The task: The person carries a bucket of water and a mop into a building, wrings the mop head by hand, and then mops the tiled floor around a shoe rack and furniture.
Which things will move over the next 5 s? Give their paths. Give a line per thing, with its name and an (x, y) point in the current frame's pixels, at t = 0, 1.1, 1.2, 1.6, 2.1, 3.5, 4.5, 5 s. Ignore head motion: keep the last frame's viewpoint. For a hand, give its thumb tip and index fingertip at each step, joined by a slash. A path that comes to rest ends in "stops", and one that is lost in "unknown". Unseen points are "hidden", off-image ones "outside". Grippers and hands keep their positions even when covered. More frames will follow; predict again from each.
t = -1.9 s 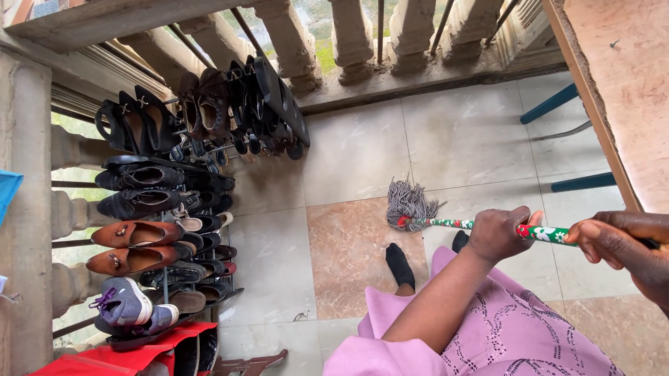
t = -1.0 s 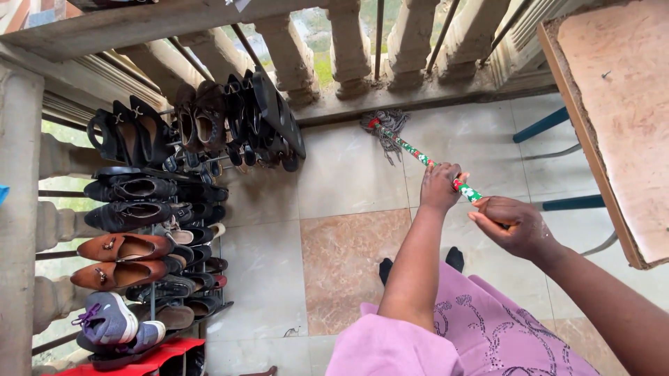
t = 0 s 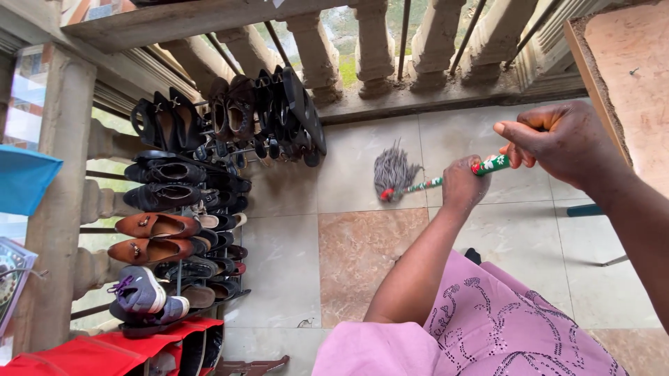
string mop with green floral handle: (433, 183) (395, 257) (392, 256) (385, 218) (364, 155) (362, 188) (374, 272) (344, 271)
left hand: (492, 160)/(480, 172) (432, 251)/(429, 243) (429, 251)/(426, 238) (421, 218)/(416, 210) (402, 166)/(389, 157) (410, 171)/(400, 167) (407, 245)/(405, 243) (374, 256)/(376, 249)
right hand: (499, 126)/(511, 154) (466, 264)/(486, 274) (457, 274)/(479, 281) (439, 274)/(462, 271) (400, 209)/(425, 204) (418, 140)/(434, 159) (439, 219)/(454, 236) (395, 271)/(409, 278)

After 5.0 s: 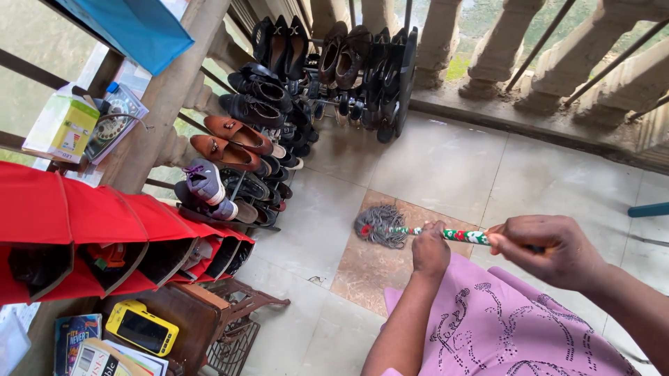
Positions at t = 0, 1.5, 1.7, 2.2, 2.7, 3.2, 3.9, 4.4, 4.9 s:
string mop with green floral handle: (415, 231) (374, 165) (374, 170) (417, 233) (475, 300) (507, 327) (401, 251) (332, 194) (308, 185)
left hand: (438, 235)/(443, 229) (415, 170)/(405, 172) (418, 168)/(409, 172) (467, 193)/(449, 198) (513, 243)/(497, 246) (539, 280)/(526, 279) (436, 236)/(431, 232) (385, 197)/(372, 190) (360, 188)/(350, 186)
right hand: (495, 239)/(504, 252) (402, 202)/(423, 204) (405, 193)/(427, 197) (446, 180)/(464, 184) (531, 245)/(563, 254) (606, 325)/(638, 322) (472, 305)/(492, 291) (373, 237)/(393, 229) (335, 228)/(352, 222)

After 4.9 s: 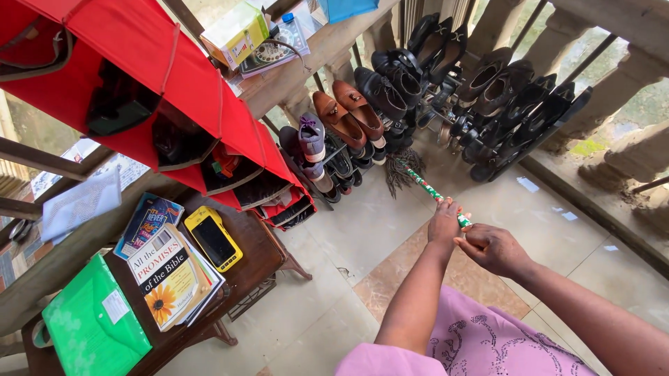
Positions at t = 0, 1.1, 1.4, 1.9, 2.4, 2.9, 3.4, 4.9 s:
string mop with green floral handle: (429, 189) (459, 255) (488, 304) (496, 308) (484, 303) (435, 248) (417, 218) (428, 282)
left hand: (469, 216)/(458, 209) (529, 244)/(516, 246) (570, 279)/(543, 281) (549, 300)/(545, 295) (528, 302)/(536, 298) (471, 257)/(472, 253) (460, 238)/(453, 228) (491, 269)/(483, 270)
right hand: (457, 244)/(476, 248) (526, 237)/(549, 262) (547, 263)/(586, 290) (598, 305)/(621, 313) (583, 335)/(603, 336) (523, 311)/(520, 293) (460, 264)/(472, 263) (491, 293)/(494, 294)

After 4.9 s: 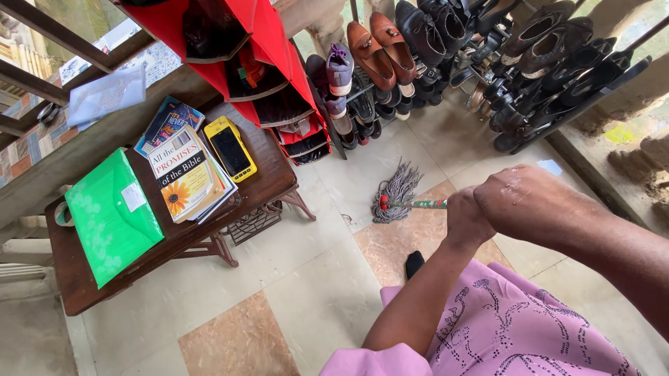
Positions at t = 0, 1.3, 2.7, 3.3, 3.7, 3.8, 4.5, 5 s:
string mop with green floral handle: (435, 204) (382, 170) (377, 203) (405, 272) (419, 280) (414, 272) (342, 190) (333, 178)
left hand: (499, 204)/(491, 204) (409, 181)/(405, 173) (413, 189)/(407, 195) (434, 253)/(427, 257) (443, 266)/(439, 263) (439, 262)/(436, 257) (373, 198)/(371, 193) (367, 194)/(362, 192)
right hand: (499, 208)/(502, 211) (429, 228)/(423, 210) (430, 211)/(432, 200) (477, 328)/(465, 307) (505, 354)/(488, 325) (501, 347)/(486, 319) (386, 251)/(376, 229) (361, 236)/(361, 222)

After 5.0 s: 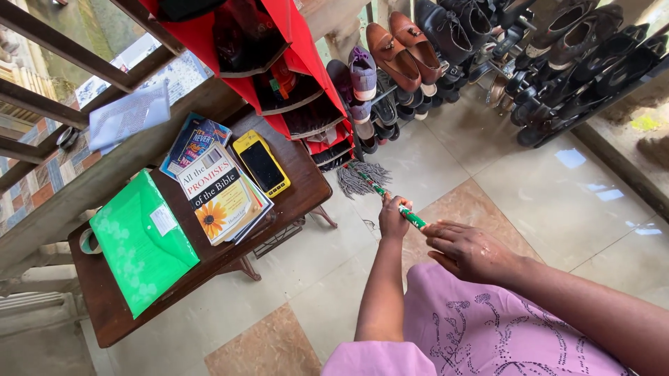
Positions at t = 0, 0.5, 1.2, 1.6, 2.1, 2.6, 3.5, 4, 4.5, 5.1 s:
string mop with green floral handle: (382, 191) (389, 196) (462, 207) (487, 208) (500, 238) (556, 191) outside outside outside outside
left hand: (411, 203)/(404, 202) (416, 203)/(408, 206) (483, 230)/(479, 202) (472, 191)/(481, 173) (529, 198)/(526, 226) (588, 194)/(571, 223) outside outside outside outside
right hand: (433, 255)/(430, 239) (424, 249)/(435, 251) (461, 205)/(486, 216) (464, 209)/(482, 207) (458, 226)/(461, 217) (497, 203)/(502, 202) (647, 194)/(653, 193) outside outside outside

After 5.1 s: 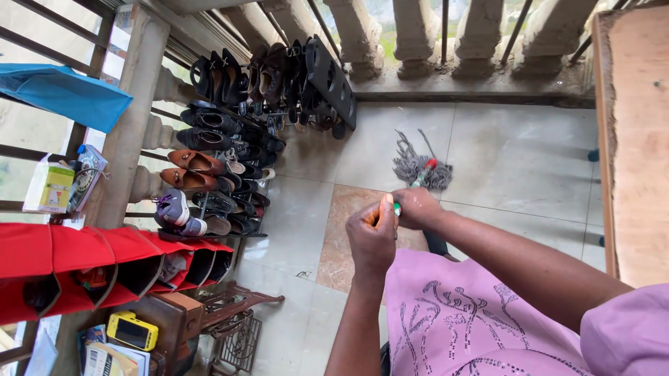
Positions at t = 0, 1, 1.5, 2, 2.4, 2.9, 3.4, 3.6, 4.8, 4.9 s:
string mop with green floral handle: (419, 182) (473, 251) (506, 151) (522, 111) (518, 124) (526, 169) (525, 192) (516, 190) (438, 135) (436, 146)
left hand: (388, 195)/(391, 224) (464, 303)/(465, 336) (509, 192)/(500, 215) (515, 158)/(507, 179) (480, 152)/(489, 179) (471, 167)/(470, 200) (500, 214)/(482, 245) (492, 215)/(473, 246) (459, 174)/(457, 200) (456, 182)/(456, 211)
right hand: (390, 214)/(393, 207) (436, 269)/(446, 267) (471, 184)/(482, 185) (484, 156)/(491, 156) (470, 169)/(480, 169) (466, 214)/(478, 206) (468, 234)/(485, 231) (457, 225)/(475, 228) (422, 180)/(434, 176) (420, 193)/(433, 188)

